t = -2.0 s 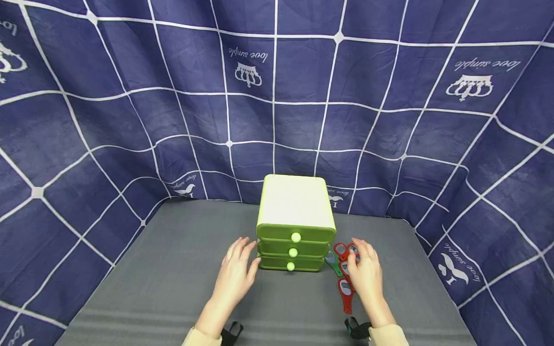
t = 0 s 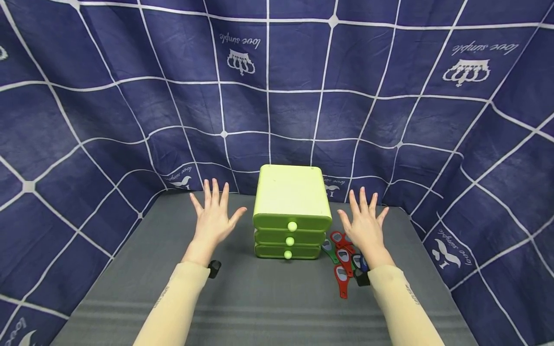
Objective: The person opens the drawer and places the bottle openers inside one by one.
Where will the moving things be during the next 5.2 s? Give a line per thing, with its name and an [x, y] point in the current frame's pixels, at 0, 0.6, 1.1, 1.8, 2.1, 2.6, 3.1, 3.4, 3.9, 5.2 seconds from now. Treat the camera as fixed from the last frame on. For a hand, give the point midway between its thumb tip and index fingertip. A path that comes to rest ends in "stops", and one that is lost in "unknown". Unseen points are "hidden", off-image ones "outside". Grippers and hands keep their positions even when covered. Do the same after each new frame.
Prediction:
left hand: [231, 196] [232, 198] [230, 201] [233, 213] [237, 221] [252, 235] [274, 243] [279, 241] [289, 235] [293, 228]

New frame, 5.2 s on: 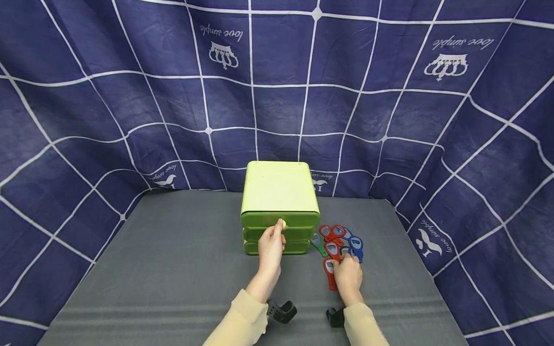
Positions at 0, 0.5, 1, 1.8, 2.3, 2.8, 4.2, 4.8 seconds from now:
top green drawer: [280, 221] [280, 226] [280, 233] [280, 239] stops
red bottle opener: [334, 252] [335, 251] [337, 247] [315, 214] [281, 225] [271, 229] [274, 225] [274, 225]
left hand: [281, 225] [282, 234] [282, 249] [283, 261] stops
right hand: [337, 265] [334, 269] [337, 261] [329, 225] [296, 228] [285, 231] [338, 215] [364, 250]

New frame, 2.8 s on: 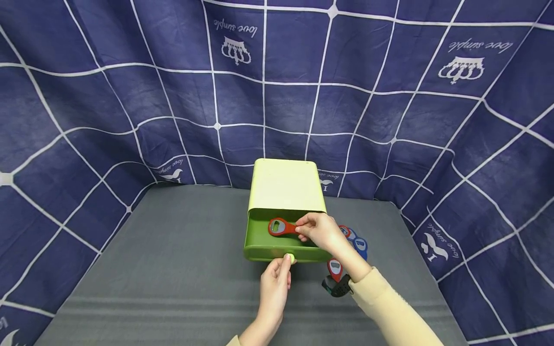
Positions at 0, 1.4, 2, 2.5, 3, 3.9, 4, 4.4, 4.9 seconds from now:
blue bottle opener: [362, 248] [362, 248] [362, 248] [362, 248] [363, 247] [361, 232] [361, 228] [357, 204] [327, 200]
right hand: [293, 230] [347, 216] [370, 252] [367, 259] [366, 262] [369, 243] [369, 237] [367, 217] [341, 211]

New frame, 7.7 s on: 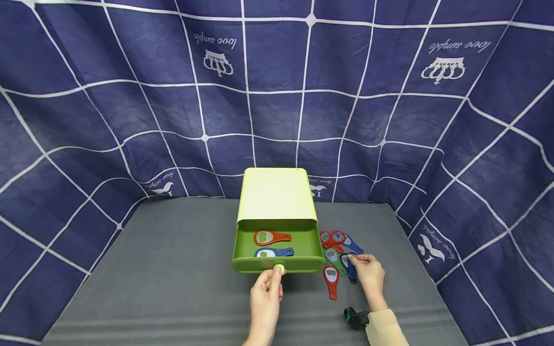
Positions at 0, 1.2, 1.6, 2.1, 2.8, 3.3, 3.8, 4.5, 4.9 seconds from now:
blue bottle opener: [351, 265] [355, 259] [354, 240] [340, 216] [297, 216] [270, 239] [269, 248] stops
right hand: [355, 262] [358, 270] [357, 250] [348, 225] [313, 221] [287, 238] [283, 240] [308, 229] [342, 233]

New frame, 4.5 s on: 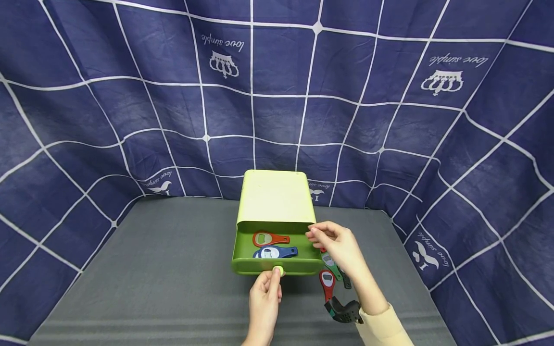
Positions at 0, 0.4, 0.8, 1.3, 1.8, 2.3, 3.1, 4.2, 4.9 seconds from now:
top green drawer: [277, 250] [277, 250] [277, 250] [277, 246] [278, 238] [277, 230] stops
left hand: [278, 274] [278, 274] [278, 273] [278, 265] [277, 249] [277, 235] [266, 247] [278, 252] [278, 268]
right hand: [309, 232] [341, 237] [347, 253] [341, 275] [335, 282] [334, 286] stops

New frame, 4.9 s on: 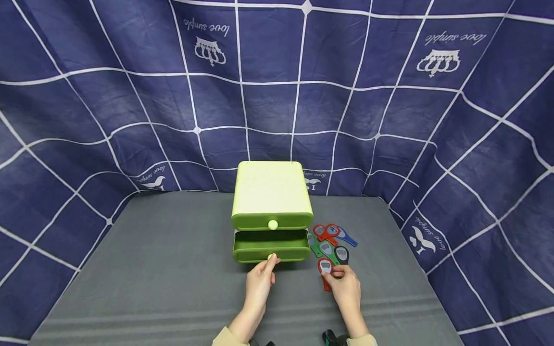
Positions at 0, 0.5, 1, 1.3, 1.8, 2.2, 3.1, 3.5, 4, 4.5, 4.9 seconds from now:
middle green drawer: [271, 247] [272, 253] [272, 259] stops
red bottle opener: [325, 272] [326, 269] [328, 272] [332, 271] [334, 247] [309, 245] [268, 249] [269, 244] stops
left hand: [275, 260] [276, 271] [277, 282] [278, 285] [275, 288] [275, 292] [280, 298] stops
right hand: [329, 277] [328, 280] [328, 284] [331, 279] [335, 255] [311, 254] [271, 256] [279, 250] [328, 238] [346, 265] [345, 272]

